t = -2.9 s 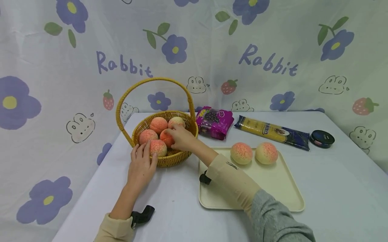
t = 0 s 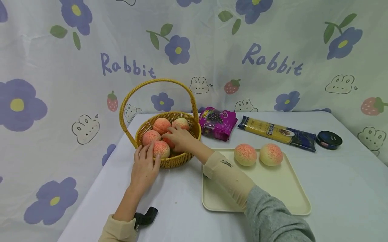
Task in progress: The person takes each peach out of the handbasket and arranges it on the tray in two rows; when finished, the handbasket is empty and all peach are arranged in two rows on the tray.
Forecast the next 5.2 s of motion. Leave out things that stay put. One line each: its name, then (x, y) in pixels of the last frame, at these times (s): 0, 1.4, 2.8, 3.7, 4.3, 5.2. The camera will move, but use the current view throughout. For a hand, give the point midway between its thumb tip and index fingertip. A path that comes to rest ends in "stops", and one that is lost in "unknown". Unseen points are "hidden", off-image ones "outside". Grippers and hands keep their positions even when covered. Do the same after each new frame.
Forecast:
orange-pink peach: (170, 142) (171, 139) (177, 134) (185, 132) (192, 131) (204, 132)
right hand: (162, 144) (163, 142) (168, 138) (176, 133) (183, 131) (195, 134)

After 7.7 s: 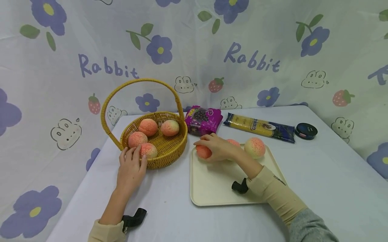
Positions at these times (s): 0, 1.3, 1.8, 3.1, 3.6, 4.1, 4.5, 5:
orange-pink peach: (204, 150) (202, 149) (196, 143) stops
right hand: (196, 154) (193, 149) (180, 146) (160, 138) (159, 137) (160, 135) stops

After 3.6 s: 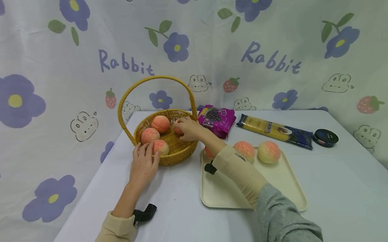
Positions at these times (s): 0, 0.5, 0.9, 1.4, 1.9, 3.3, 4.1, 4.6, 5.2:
right hand: (172, 135) (172, 133) (171, 130) (172, 130) (170, 130) (168, 127) (167, 125) (168, 128) (178, 134)

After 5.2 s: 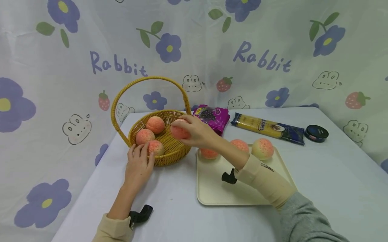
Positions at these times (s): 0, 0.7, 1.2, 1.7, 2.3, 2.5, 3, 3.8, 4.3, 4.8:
pink and cream peach: (180, 130) (204, 133) (221, 137) (238, 139) (262, 148) (270, 151) (282, 160) (281, 167) (279, 169) (282, 174)
right hand: (172, 133) (194, 136) (212, 139) (228, 140) (253, 150) (261, 154) (274, 162) (272, 170) (271, 172) (271, 174)

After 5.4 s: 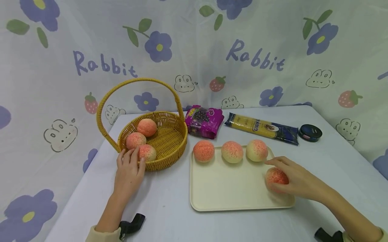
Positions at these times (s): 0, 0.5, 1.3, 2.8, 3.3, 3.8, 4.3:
right hand: (265, 176) (257, 169) (216, 163) (165, 159) (166, 159) stops

